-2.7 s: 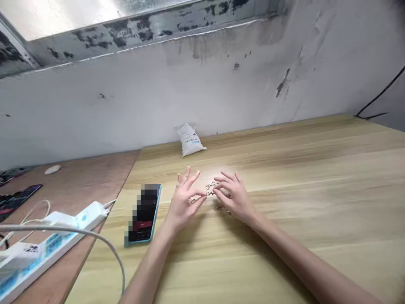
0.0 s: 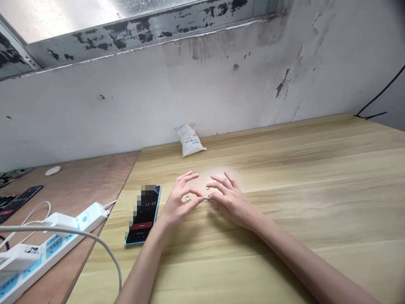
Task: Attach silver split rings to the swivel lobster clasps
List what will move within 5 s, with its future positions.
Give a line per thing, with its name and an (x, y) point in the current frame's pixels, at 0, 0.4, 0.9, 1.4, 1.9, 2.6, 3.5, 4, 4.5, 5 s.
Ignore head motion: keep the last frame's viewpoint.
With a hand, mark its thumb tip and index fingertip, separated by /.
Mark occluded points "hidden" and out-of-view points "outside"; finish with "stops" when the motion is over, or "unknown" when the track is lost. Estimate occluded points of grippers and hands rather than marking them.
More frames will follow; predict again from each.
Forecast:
silver swivel lobster clasp: (208, 198) (207, 198) (220, 182) (218, 184) (218, 184) hidden hidden hidden hidden hidden
silver swivel lobster clasp: hidden hidden hidden (231, 200) (230, 200) (211, 198) (208, 197) (209, 199) (208, 196) (210, 196)
silver split ring: hidden hidden hidden hidden (190, 200) (205, 199) (202, 197) (205, 200) stops
left hand: (201, 197)/(201, 199) (199, 195)/(202, 197) (186, 196)/(187, 195) (186, 197)/(187, 197) (189, 198)/(188, 199) (205, 201)/(205, 202) (198, 195)/(200, 197) (202, 198)/(204, 201) (204, 196)/(207, 196) (204, 201)/(209, 197)
right hand: (212, 198)/(210, 200) (211, 199)/(209, 204) (225, 183)/(225, 185) (238, 197)/(235, 199) (237, 202)/(238, 204) (215, 200)/(215, 203) (214, 195)/(213, 197) stops

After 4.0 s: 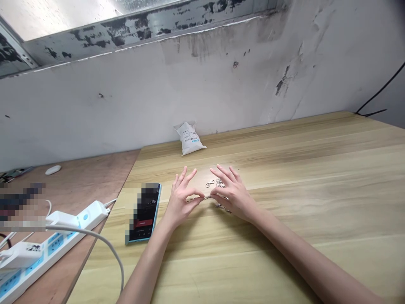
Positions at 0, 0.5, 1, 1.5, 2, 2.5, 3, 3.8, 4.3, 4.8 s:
silver swivel lobster clasp: (209, 197) (208, 194) (209, 193) (209, 192) (209, 192) (208, 192) (207, 198) (223, 178) stops
left hand: (202, 196)/(204, 199) (203, 194)/(207, 194) (204, 198)/(209, 195) (202, 193)/(206, 195) (203, 195)/(204, 194) (202, 192)/(204, 193) (203, 199)/(202, 204) (197, 201)/(197, 200) (193, 199)/(193, 200) (194, 197)/(192, 200)
right hand: (213, 193)/(213, 195) (213, 193)/(213, 196) (214, 191)/(213, 193) (214, 190)/(214, 193) (213, 190)/(213, 192) (213, 191)/(213, 194) (213, 195)/(212, 198) (226, 190)/(229, 194) (239, 201)/(240, 204) (230, 198)/(232, 201)

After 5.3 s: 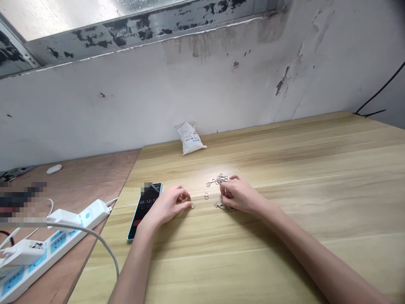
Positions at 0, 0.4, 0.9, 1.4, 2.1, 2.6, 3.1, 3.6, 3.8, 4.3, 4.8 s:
silver swivel lobster clasp: (222, 195) (221, 195) (215, 198) (211, 195) (209, 196) (207, 198) (208, 197) (207, 197) (207, 197) (206, 197) (209, 194)
silver split ring: hidden (191, 194) (200, 194) (202, 194) (205, 199) (205, 198) (206, 197) (205, 197) (205, 197) (205, 197) (207, 195)
left hand: (191, 202)/(189, 203) (191, 195)/(191, 199) (199, 193)/(201, 192) (199, 194)/(201, 196) (204, 200)/(204, 201) (205, 197)/(205, 199) (205, 196)/(206, 197) (205, 195)/(204, 186) (205, 196)/(206, 196) (205, 195)/(204, 201) (205, 195)/(208, 195)
right hand: (225, 195)/(226, 198) (225, 193)/(225, 195) (217, 195)/(219, 199) (214, 195)/(214, 197) (214, 195)/(213, 196) (207, 204)/(203, 195) (208, 197)/(203, 196) (210, 196)/(205, 197) (209, 196)/(205, 196) (210, 197)/(211, 201) (212, 193)/(209, 197)

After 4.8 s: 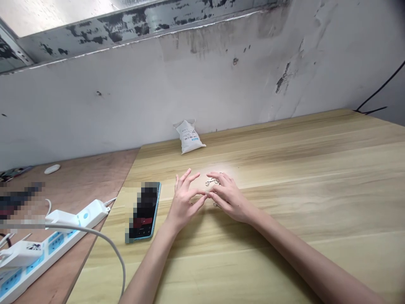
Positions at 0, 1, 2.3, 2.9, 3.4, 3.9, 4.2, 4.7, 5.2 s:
silver swivel lobster clasp: (208, 194) (221, 180) hidden hidden hidden hidden hidden hidden hidden
left hand: (204, 195)/(207, 195) (204, 196)/(205, 197) (209, 199)/(213, 201) (212, 202)/(212, 204) (210, 200)/(211, 201) (211, 204)/(213, 206) (211, 207)/(213, 213) (211, 203)/(213, 206) (210, 195)/(208, 196)
right hand: (211, 194)/(208, 198) (224, 181)/(224, 183) (212, 192)/(213, 202) (213, 196)/(213, 202) (209, 194)/(209, 201) (209, 197)/(213, 207) (211, 204)/(216, 212) (215, 201)/(215, 205) (213, 188)/(213, 195)

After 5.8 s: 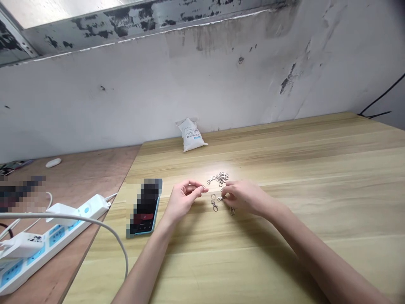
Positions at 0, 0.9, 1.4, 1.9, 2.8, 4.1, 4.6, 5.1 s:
silver swivel lobster clasp: (221, 198) (212, 188) stops
right hand: (229, 196)/(225, 200) (218, 187)/(216, 191) (215, 188)/(215, 191) (216, 188)/(217, 190) (217, 187)/(218, 190) (217, 188)/(217, 191) (217, 189)/(216, 192) (213, 193)/(212, 194)

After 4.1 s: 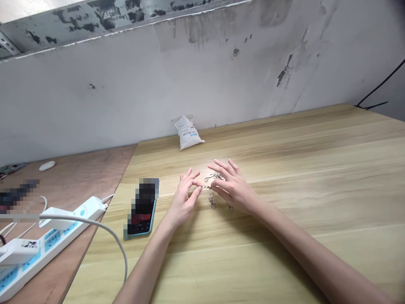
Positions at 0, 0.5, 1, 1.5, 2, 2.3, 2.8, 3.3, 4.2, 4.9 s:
right hand: (214, 186)/(214, 189) (213, 187)/(213, 190) (210, 191)/(209, 193) (210, 189)/(207, 190) (210, 192)/(212, 195) (210, 190)/(210, 192) (210, 191)/(212, 194) stops

